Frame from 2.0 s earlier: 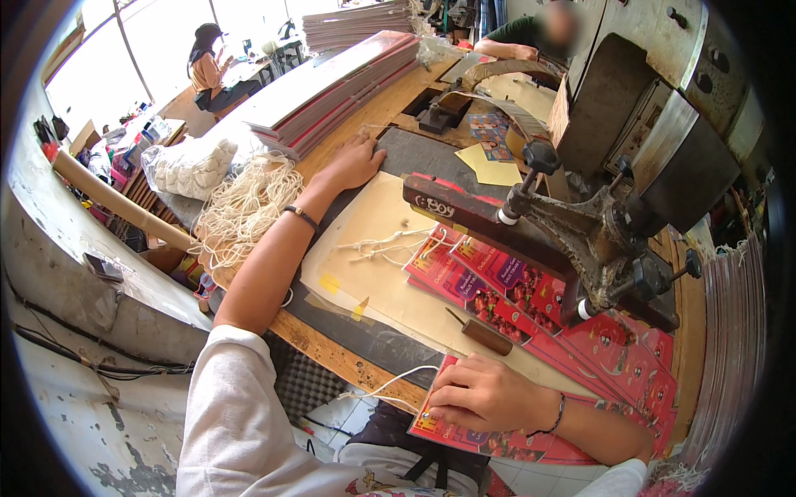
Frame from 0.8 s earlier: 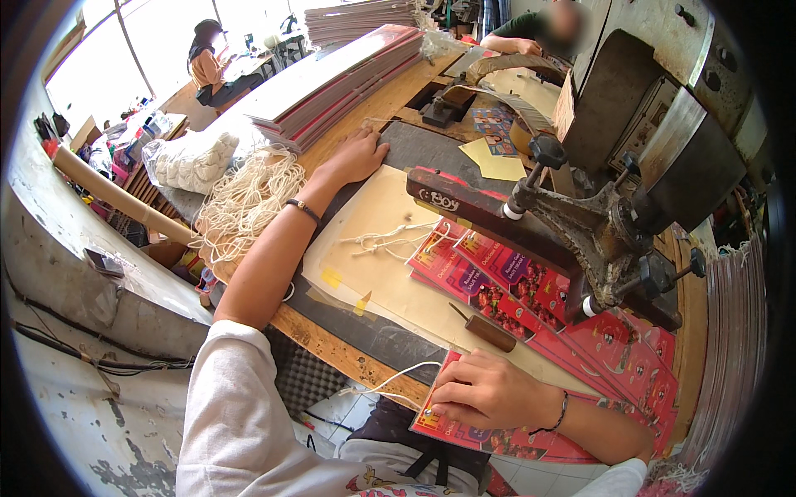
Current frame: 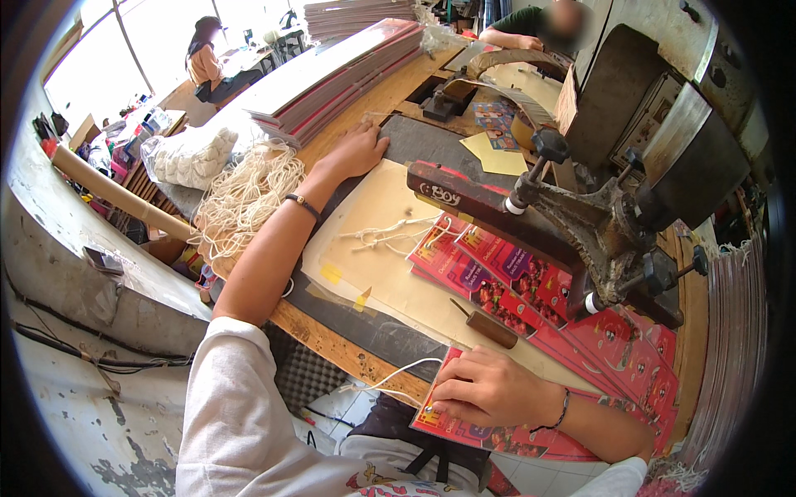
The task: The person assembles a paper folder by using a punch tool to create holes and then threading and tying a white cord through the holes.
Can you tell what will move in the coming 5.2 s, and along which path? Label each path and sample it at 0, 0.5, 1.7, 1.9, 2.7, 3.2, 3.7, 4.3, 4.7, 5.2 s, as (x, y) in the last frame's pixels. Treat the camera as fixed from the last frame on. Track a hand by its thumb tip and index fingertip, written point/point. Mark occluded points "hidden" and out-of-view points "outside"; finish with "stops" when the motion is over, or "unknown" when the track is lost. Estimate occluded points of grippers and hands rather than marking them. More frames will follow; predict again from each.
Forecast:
left hand: (385, 139)/(375, 127) (386, 139)/(376, 127) (386, 140)/(376, 126) (386, 139)/(376, 127) (386, 141)/(376, 131) (352, 141)/(349, 131) (349, 145)/(348, 139) (328, 91)/(326, 68) (296, 108)/(287, 98) (296, 102)/(298, 98)

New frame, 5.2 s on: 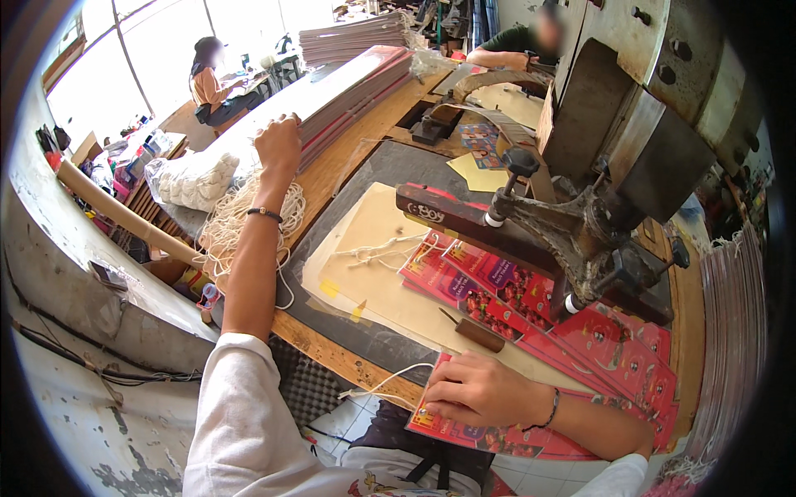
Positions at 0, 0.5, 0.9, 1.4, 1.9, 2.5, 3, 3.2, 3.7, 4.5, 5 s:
long red printed plastic folder with white back: (326, 84) (327, 95) (328, 96) (327, 86) (325, 91) (321, 90) (323, 88) (329, 80) (339, 25) outside outside
left hand: (292, 131)/(294, 127) (297, 126)/(293, 120) (294, 134)/(292, 130) (300, 120)/(297, 120) (305, 136)/(274, 133) (307, 128)/(277, 121) (277, 128)/(281, 112) (276, 120)/(291, 99) (294, 104)/(296, 68) (318, 106)/(310, 74) (318, 109)/(308, 75)

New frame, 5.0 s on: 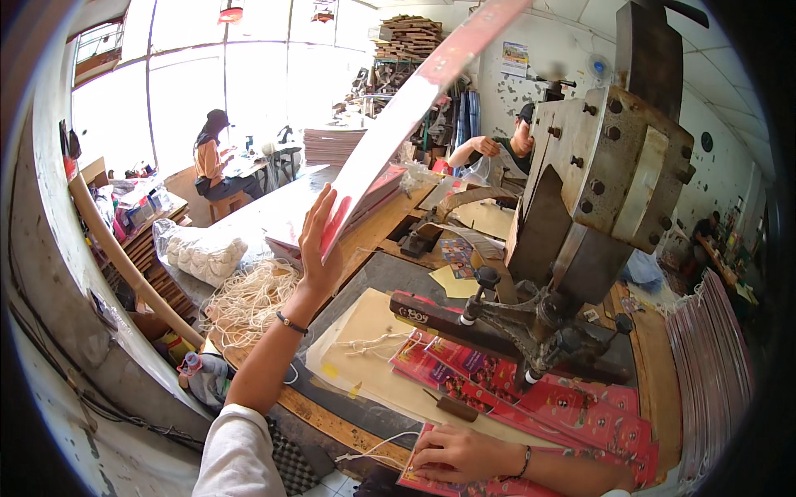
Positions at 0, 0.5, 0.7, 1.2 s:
long red printed plastic folder with white back: (408, 106) (387, 114) (468, 144) (522, 163)
left hand: (336, 221)/(332, 192) (354, 230)/(358, 207) (377, 247)/(379, 222) (401, 279)/(402, 240)

